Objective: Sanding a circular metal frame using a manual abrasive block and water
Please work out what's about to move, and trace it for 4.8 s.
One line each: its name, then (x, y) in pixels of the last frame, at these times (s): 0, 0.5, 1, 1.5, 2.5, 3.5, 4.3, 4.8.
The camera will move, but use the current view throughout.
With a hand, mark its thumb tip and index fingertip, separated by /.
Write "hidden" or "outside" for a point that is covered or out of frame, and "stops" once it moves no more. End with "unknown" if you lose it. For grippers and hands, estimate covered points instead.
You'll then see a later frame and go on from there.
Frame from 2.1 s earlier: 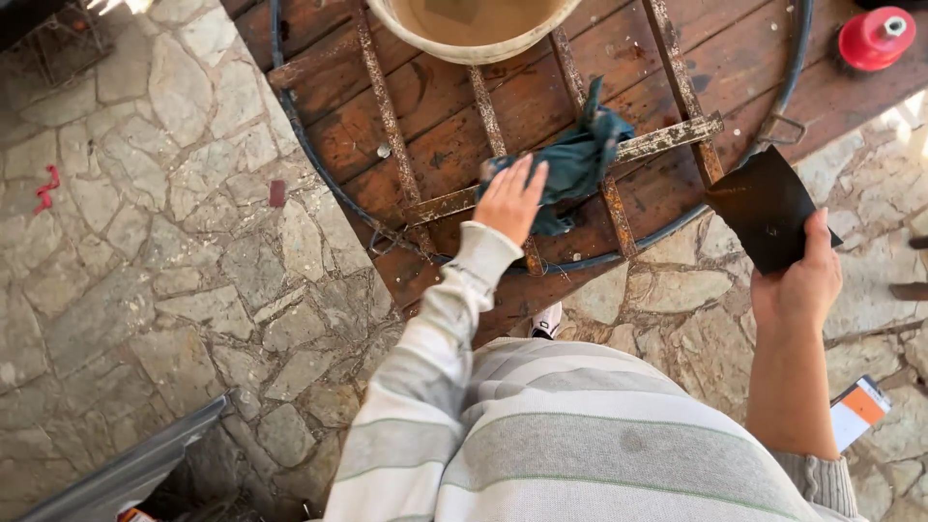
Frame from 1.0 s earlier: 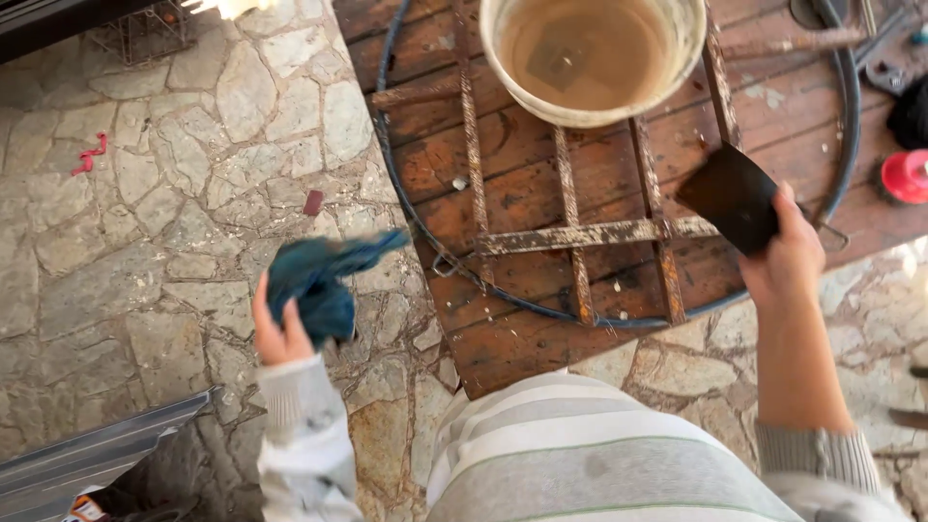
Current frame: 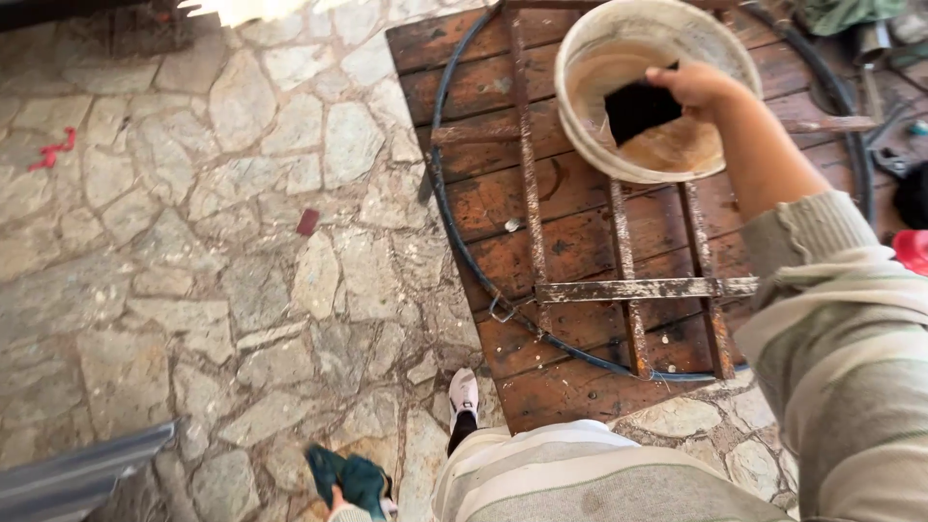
teal patterned cloth: (348, 479) (406, 262) (467, 211) stops
dark sandpaper sheet: (642, 107) (683, 131) (563, 275) (576, 284) (589, 265) (565, 280) (567, 281) (613, 288)
left hand: (334, 478)/(380, 490) (409, 278)/(388, 265) (497, 266)/(488, 238) stops
right hand: (641, 71)/(667, 94) (678, 132)/(679, 118) (541, 306)/(549, 281) (563, 315)/(568, 290) (563, 286)/(577, 264) (554, 304)/(559, 284) (533, 303)/(553, 284) (596, 308)/(612, 300)

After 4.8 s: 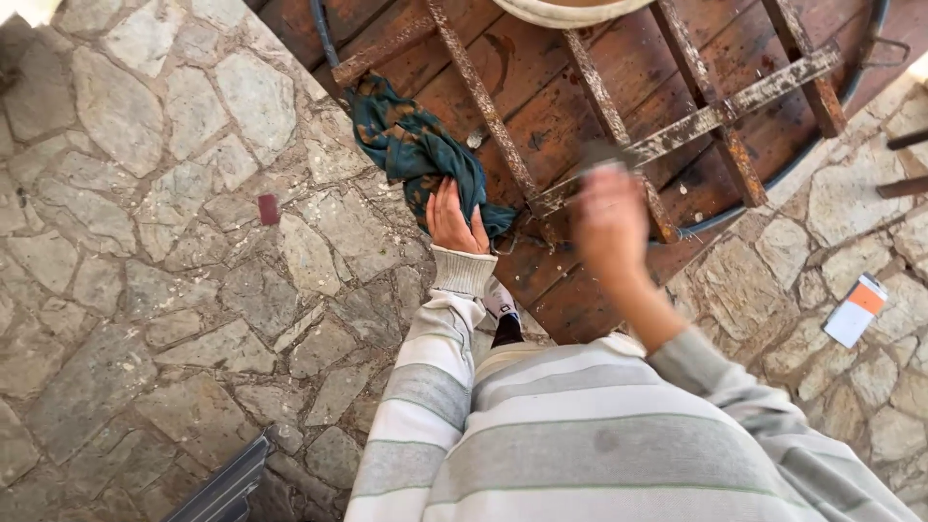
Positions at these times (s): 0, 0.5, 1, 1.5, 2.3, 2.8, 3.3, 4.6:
dark sandpaper sheet: (605, 162) (642, 152) (633, 163) (563, 187) (597, 162) (647, 155) (585, 173) (713, 119)
right hand: (593, 191)/(608, 176) (605, 181)/(627, 157) (601, 199)/(615, 171) (559, 217)/(555, 194) (585, 206)/(583, 176) (612, 186)/(629, 161) (575, 202)/(575, 177) (682, 152)/(695, 124)

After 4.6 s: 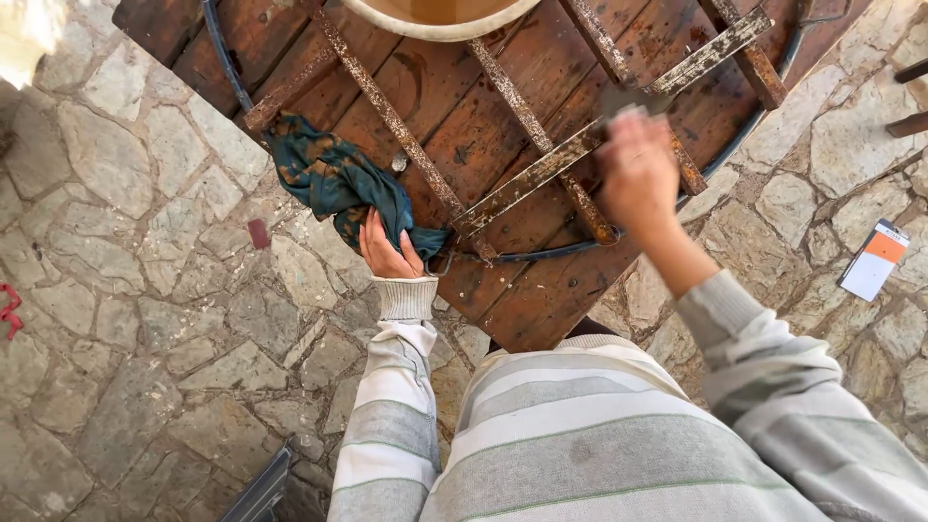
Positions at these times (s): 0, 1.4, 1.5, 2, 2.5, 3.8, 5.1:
dark sandpaper sheet: (632, 107) (540, 167) (616, 110) (520, 183) (636, 98) (574, 144) (461, 212)
right hand: (607, 145)/(615, 115) (527, 221)/(530, 181) (608, 157)/(593, 138) (507, 230)/(508, 199) (608, 131)/(621, 106) (551, 178)/(561, 151) (450, 256)/(448, 227)

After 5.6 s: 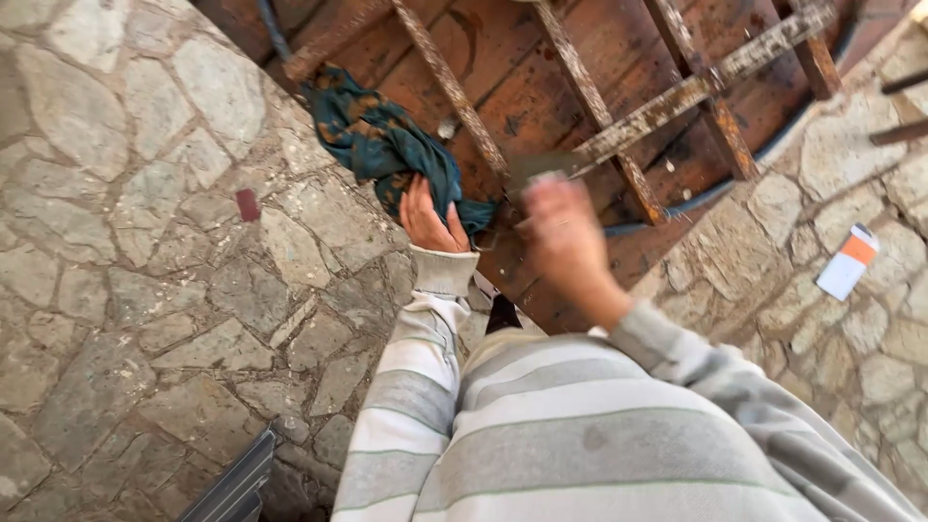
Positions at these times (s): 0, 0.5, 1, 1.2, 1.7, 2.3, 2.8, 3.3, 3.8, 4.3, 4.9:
dark sandpaper sheet: (541, 175) (617, 135) (614, 133) (535, 175) (520, 189) (521, 177) (554, 169) (688, 92) (610, 131) (647, 122) (685, 90)
left hand: (451, 205)/(424, 178) (453, 203)/(425, 175) (452, 204)/(426, 176) (452, 204)/(426, 176) (450, 203)/(425, 178) (451, 203)/(426, 177) (451, 202)/(425, 176) (451, 203)/(426, 177) (452, 202)/(426, 177) (452, 196)/(429, 173) (433, 190)/(426, 171)
right hand: (539, 217)/(531, 191) (529, 196)/(535, 166) (586, 171)/(597, 141) (539, 224)/(526, 191) (503, 233)/(508, 202) (525, 213)/(520, 189) (550, 209)/(545, 187) (650, 122)/(670, 97) (649, 135)/(662, 108) (633, 171)/(633, 141) (645, 133)/(656, 106)

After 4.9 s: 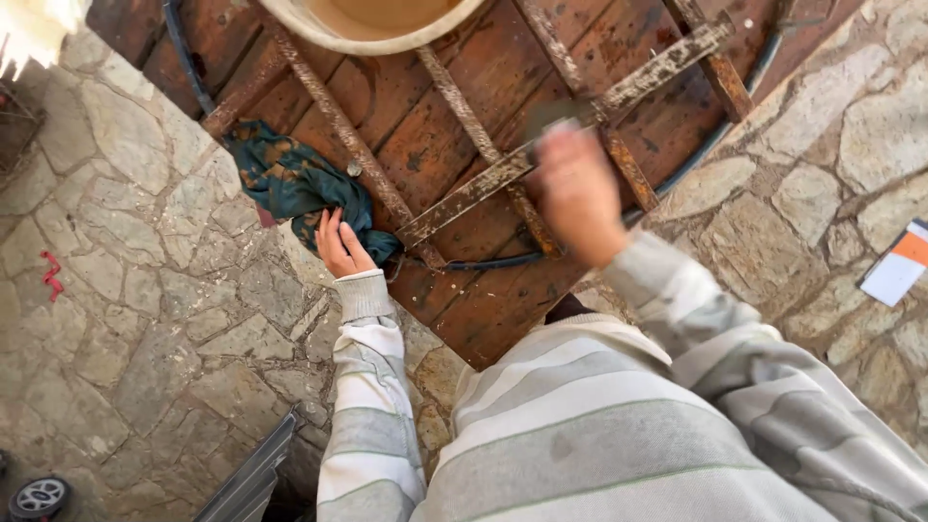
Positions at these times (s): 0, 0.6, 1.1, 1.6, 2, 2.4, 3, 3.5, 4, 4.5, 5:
dark sandpaper sheet: (558, 122) (522, 155) (518, 151) (563, 128) (519, 135) (579, 107) (557, 127) (575, 106) (533, 142) (501, 144) (580, 118)
right hand: (525, 165)/(529, 140) (502, 204)/(510, 171) (511, 196)/(512, 168) (521, 177)/(525, 145) (514, 177)/(508, 151) (550, 147)/(563, 115) (536, 180)/(538, 147) (552, 146)/(563, 117) (528, 185)/(529, 155) (504, 188)/(500, 161) (573, 160)/(556, 146)

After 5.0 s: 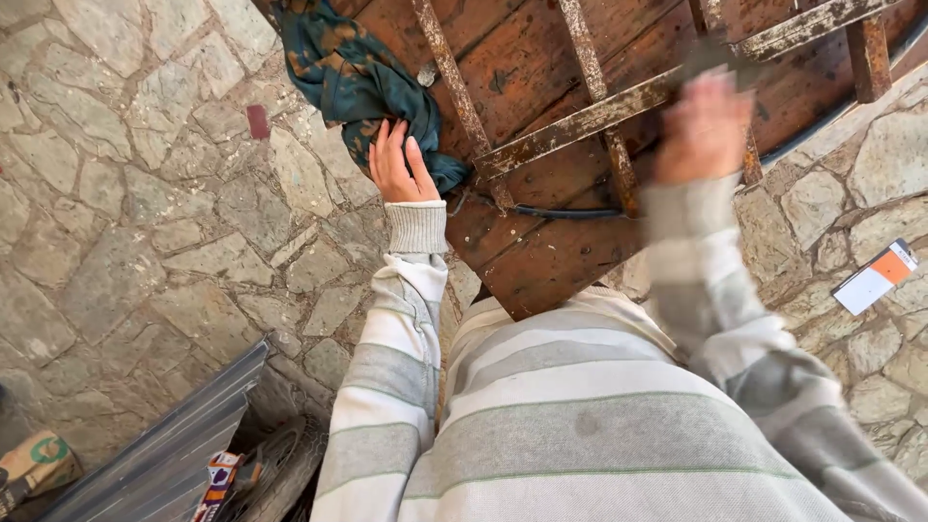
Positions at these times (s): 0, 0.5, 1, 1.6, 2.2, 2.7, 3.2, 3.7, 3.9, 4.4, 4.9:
teal patterned cloth: (360, 87) (365, 92) (362, 98) (347, 101) (345, 97) (347, 101) (349, 100) (355, 112) stops
dark sandpaper sheet: (716, 67) (525, 143) (645, 94) (622, 109) (574, 117) (565, 109) (659, 71) (572, 112) (679, 59) (762, 7) (506, 128)
left hand: (410, 143)/(407, 125) (414, 146)/(408, 126) (412, 144)/(404, 124) (406, 147)/(399, 126) (408, 143)/(400, 122) (407, 144)/(400, 123) (414, 150)/(399, 126) (630, 330)/(678, 268) (687, 276)/(732, 260) (802, 267)/(809, 236) (735, 480)/(825, 473)
right hand: (691, 115)/(675, 96) (508, 203)/(516, 166) (605, 135)/(625, 101) (528, 166)/(540, 146) (500, 167)/(502, 139) (570, 149)/(574, 126) (592, 155)/(597, 138) (544, 155)/(550, 142) (559, 141)/(566, 129) (716, 34)/(739, 10) (552, 165)/(528, 126)

